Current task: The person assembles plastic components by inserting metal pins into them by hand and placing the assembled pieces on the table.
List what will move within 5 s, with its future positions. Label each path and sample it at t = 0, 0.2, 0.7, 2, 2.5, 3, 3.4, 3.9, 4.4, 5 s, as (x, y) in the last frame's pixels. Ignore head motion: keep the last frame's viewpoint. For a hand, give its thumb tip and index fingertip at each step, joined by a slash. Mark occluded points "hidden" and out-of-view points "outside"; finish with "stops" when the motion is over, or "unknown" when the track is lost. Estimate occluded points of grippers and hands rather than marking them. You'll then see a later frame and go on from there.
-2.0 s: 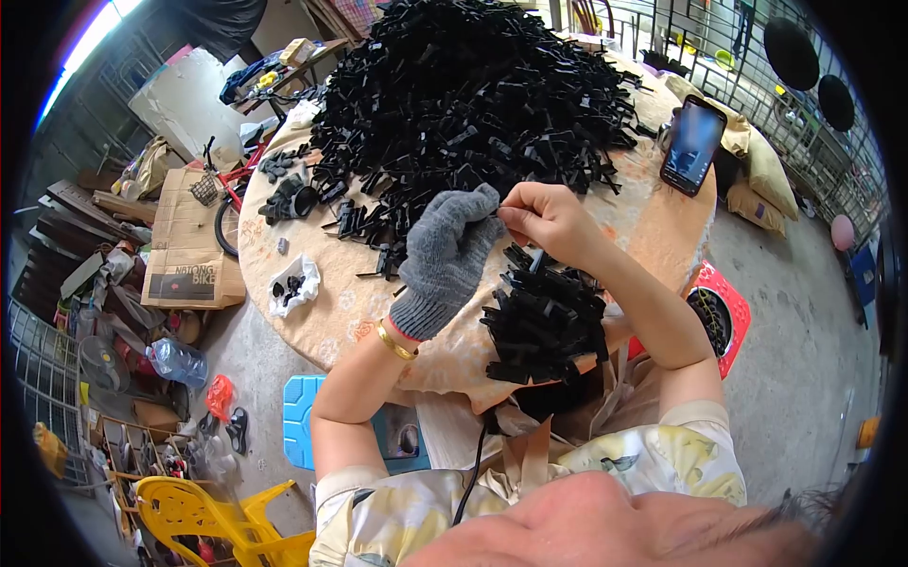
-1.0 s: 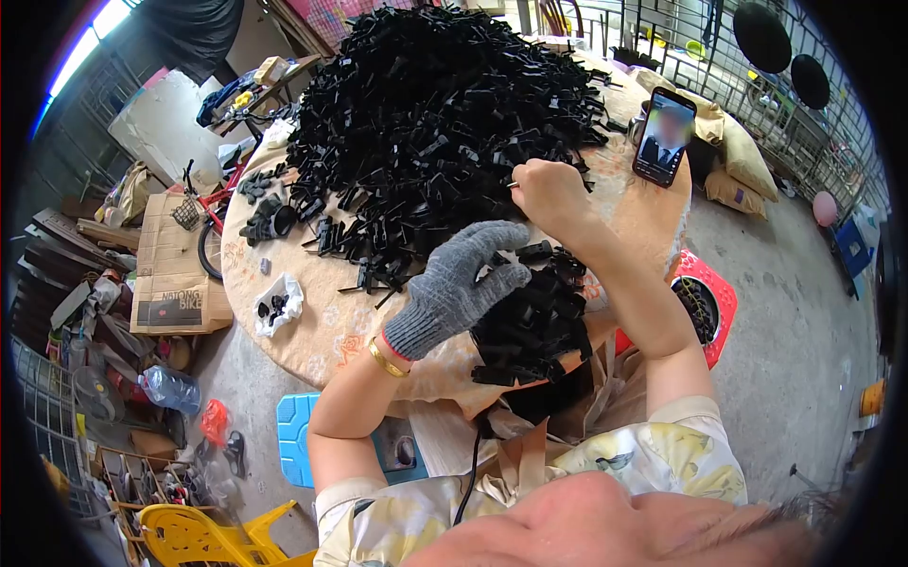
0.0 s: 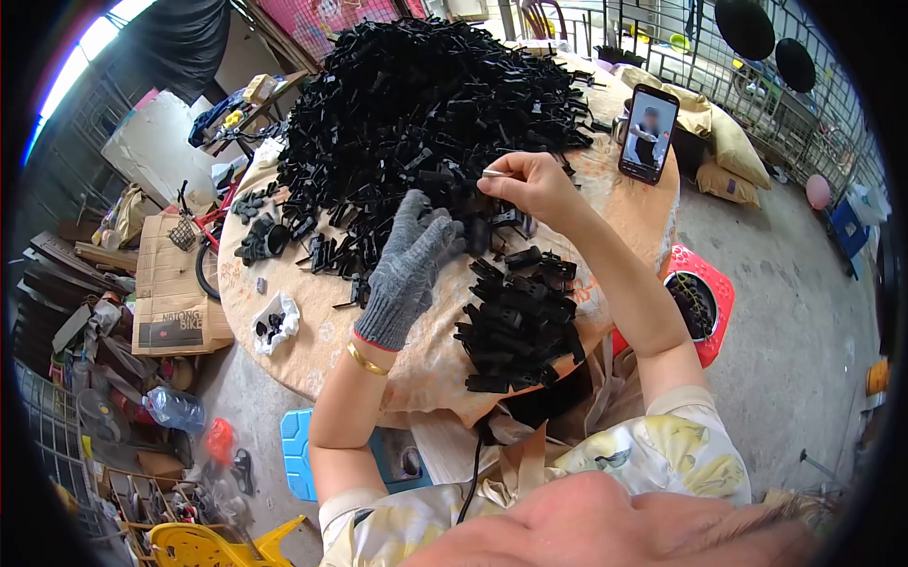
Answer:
thin metal pin tool: (495, 174) (482, 205) (462, 226) (461, 226) (480, 210) (457, 218) (457, 228) (483, 229) (473, 193) (463, 231)
black plastic clip: hidden (430, 207) (411, 219) (459, 233) (460, 237) (445, 221) (443, 230) hidden hidden hidden
left hand: (440, 223)/(424, 195) (431, 228)/(412, 183) (425, 232)/(410, 182) (466, 254)/(436, 189) (450, 266)/(459, 230) (445, 236)/(440, 228) (452, 240)/(443, 219) (498, 287)/(501, 267) (491, 265)/(464, 214) (466, 259)/(445, 200)
right hand: (479, 186)/(483, 186) (472, 219)/(471, 216) (458, 236)/(455, 225) (447, 253)/(454, 228) (471, 225)/(462, 217) (463, 218)/(460, 220) (457, 228)/(460, 235) (482, 244)/(481, 228) (474, 200)/(466, 183) (453, 243)/(452, 235)

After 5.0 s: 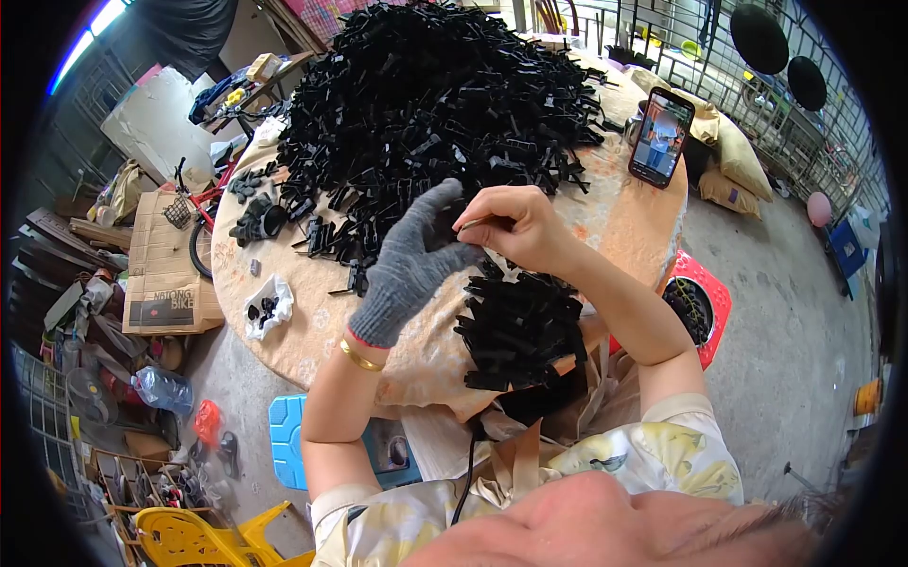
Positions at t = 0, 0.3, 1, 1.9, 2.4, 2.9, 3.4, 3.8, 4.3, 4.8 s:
thin metal pin tool: (474, 223) (480, 213) (459, 230) (473, 212) (481, 209) (460, 216) (496, 193) (519, 205) (477, 210) (490, 192)
black plastic clip: hidden hidden hidden hidden hidden hidden hidden hidden (467, 213) (446, 211)
left hand: (474, 252)/(455, 189) (476, 246)/(460, 196) (463, 247)/(445, 203) (468, 241)/(446, 175) (466, 239)/(468, 230) (455, 232)/(446, 201) (476, 238)/(466, 205) (513, 291)/(513, 234) (424, 208)/(463, 201) (447, 230)/(450, 205)
right hand: (462, 234)/(462, 226) (459, 229)/(475, 224) (465, 229)/(459, 231) (461, 227)/(467, 206) (470, 228)/(463, 211) (466, 218)/(467, 220) (488, 198)/(492, 196) (525, 212)/(525, 201) (478, 221)/(463, 199) (481, 198)/(478, 181)

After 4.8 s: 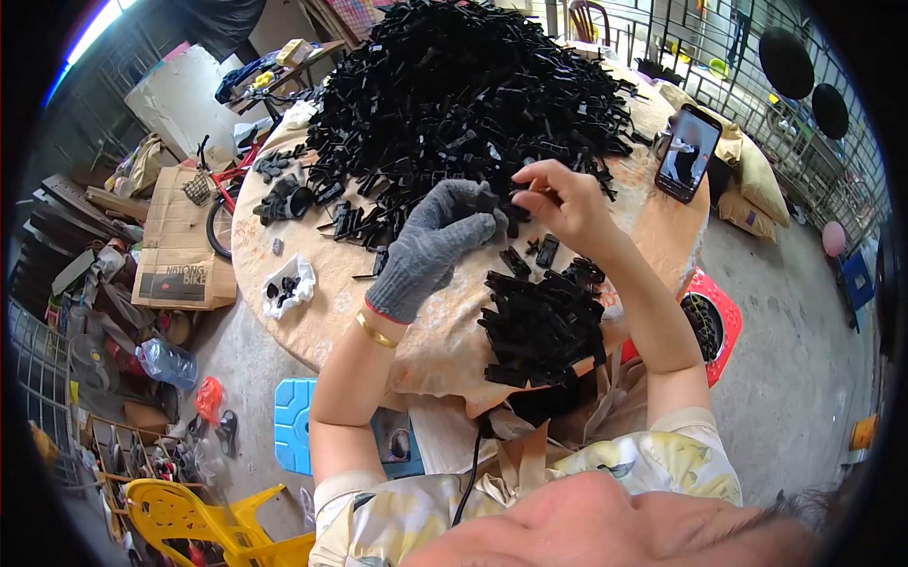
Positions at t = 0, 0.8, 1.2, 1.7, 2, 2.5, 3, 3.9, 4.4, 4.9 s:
thin metal pin tool: (528, 190) (497, 214) (517, 203) (517, 206) (498, 200) (511, 209) (549, 209) (522, 207) (502, 205) (500, 216)
black plastic clip: hidden hidden (452, 185) (491, 218) (480, 210) (492, 216) hidden hidden hidden hidden
left hand: (485, 222)/(489, 198) (494, 228)/(483, 199) (450, 193)/(452, 161) (513, 239)/(505, 189) (499, 226)/(490, 188) (505, 227)/(495, 192) (506, 229)/(506, 194) (503, 250)/(496, 180) (495, 224)/(490, 188) (495, 228)/(489, 206)
right hand: (519, 195)/(517, 178) (498, 213)/(499, 227) (503, 214)/(508, 204) (499, 214)/(505, 205) (500, 207)/(497, 218) (513, 206)/(510, 212) (554, 218)/(557, 211) (501, 249)/(502, 239) (508, 201)/(500, 209) (499, 215)/(492, 226)

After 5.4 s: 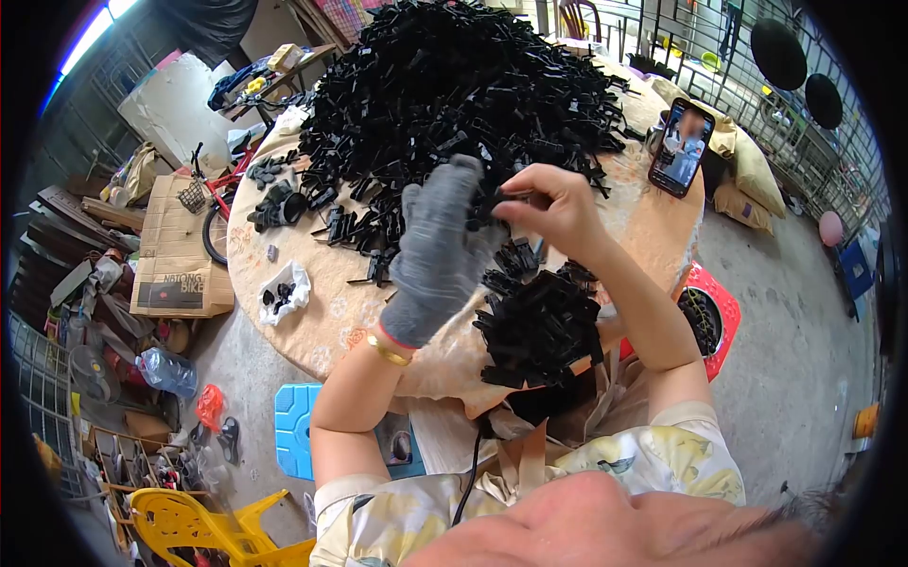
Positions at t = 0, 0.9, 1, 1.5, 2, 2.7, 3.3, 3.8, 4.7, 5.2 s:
thin metal pin tool: (511, 197) (504, 202) (487, 215) (487, 219) (505, 209) (518, 186) (505, 204) (502, 206) (492, 209) (489, 224)
black plastic clip: (487, 204) (483, 212) (466, 217) (475, 222) hidden hidden hidden hidden hidden hidden
black plastic clip: hidden hidden hidden hidden hidden (486, 208) (475, 214) (471, 208) (465, 214) (472, 230)
left hand: (497, 230)/(476, 172) (481, 228)/(474, 216) (484, 227)/(476, 205) (482, 231)/(475, 209) (530, 283)/(547, 270) (487, 229)/(476, 175) (502, 239)/(484, 180) (480, 215)/(472, 181) (489, 225)/(475, 197) (491, 236)/(478, 214)
right hand: (498, 214)/(503, 192) (505, 208)/(504, 207) (496, 214)/(500, 219) (490, 221)/(492, 230) (511, 210)/(492, 194) (514, 195)/(522, 196) (490, 215)/(496, 220) (491, 220)/(491, 206) (496, 206)/(489, 214) (489, 222)/(484, 228)

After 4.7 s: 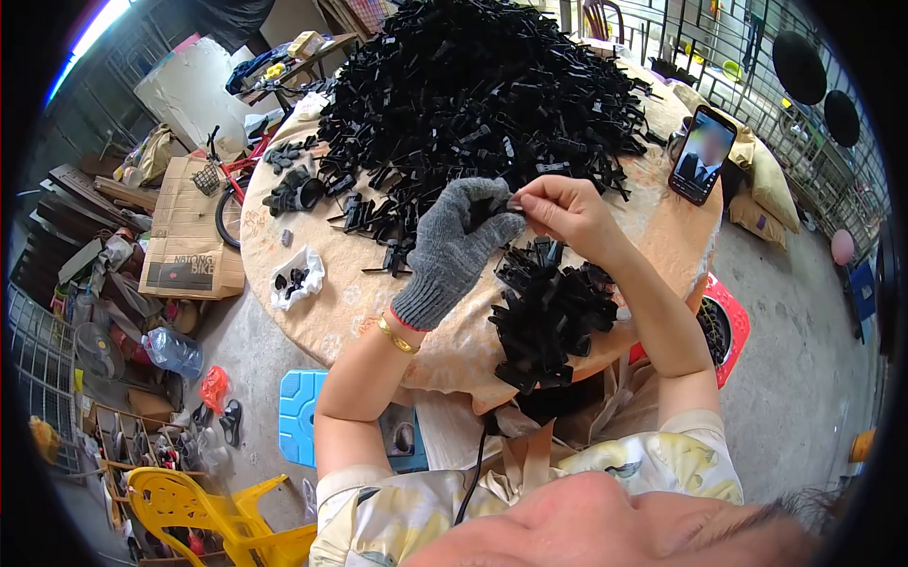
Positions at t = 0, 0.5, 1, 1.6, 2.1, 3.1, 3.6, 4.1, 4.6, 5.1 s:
thin metal pin tool: (515, 204) (511, 219) (537, 193) (533, 203) (505, 211) (517, 229) (515, 215) (504, 205) (504, 213) (517, 190)
black plastic clip: hidden hidden (513, 205) (520, 223) (489, 213) hidden hidden hidden hidden hidden
left hand: (511, 221)/(499, 192) (513, 232)/(502, 209) (508, 219)/(487, 157) (523, 242)/(524, 229) (510, 227)/(499, 195) (540, 260)/(525, 203) (500, 218)/(488, 164) (505, 226)/(496, 189) (506, 226)/(497, 191) (508, 221)/(492, 174)
right hand: (520, 202)/(512, 210) (511, 217)/(506, 223) (519, 216)/(523, 199) (530, 230)/(517, 218) (515, 211)/(513, 215) (521, 232)/(518, 227) (509, 227)/(502, 213) (511, 204)/(500, 210) (510, 211)/(501, 216) (515, 199)/(512, 203)

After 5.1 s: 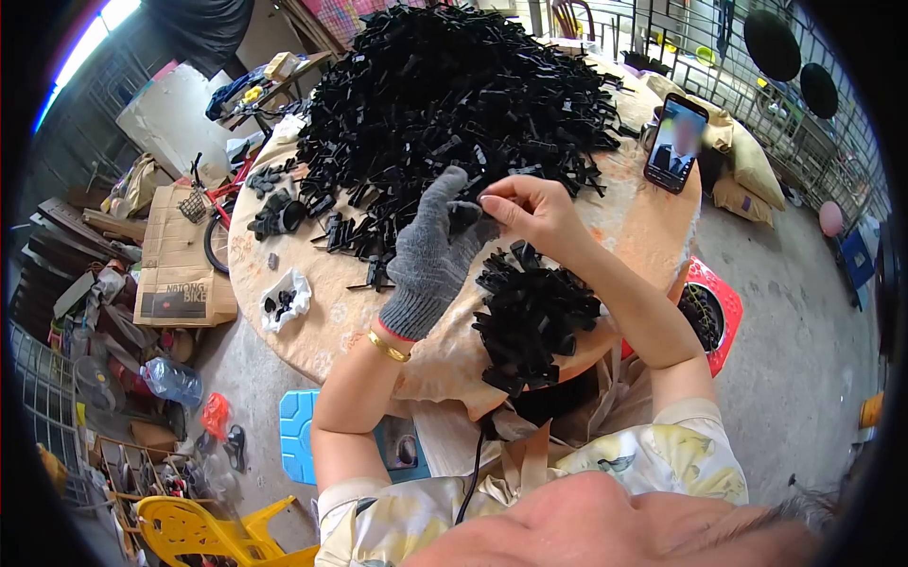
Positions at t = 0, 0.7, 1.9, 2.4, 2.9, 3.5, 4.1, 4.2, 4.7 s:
thin metal pin tool: (487, 197) (508, 203) hidden (499, 214) (512, 177) (499, 202) (483, 204) (477, 211) (481, 218)
black plastic clip: (465, 215) (493, 229) (479, 210) hidden hidden hidden hidden hidden hidden
black plastic clip: hidden hidden hidden hidden (469, 202) (496, 231) (465, 211) (458, 214) hidden
left hand: (481, 227)/(461, 183) (484, 250)/(487, 225) (482, 227)/(475, 201) (542, 313)/(560, 255) (472, 217)/(459, 177) (490, 234)/(486, 226) (473, 224)/(470, 194) (472, 222)/(466, 192) (473, 229)/(468, 211)
right hand: (484, 206)/(483, 209) (498, 219)/(490, 207) (503, 192)/(500, 198) (500, 219)/(508, 214) (502, 186)/(509, 189) (486, 210)/(489, 207) (494, 199)/(496, 205) (486, 209)/(489, 215) (484, 214)/(485, 225)

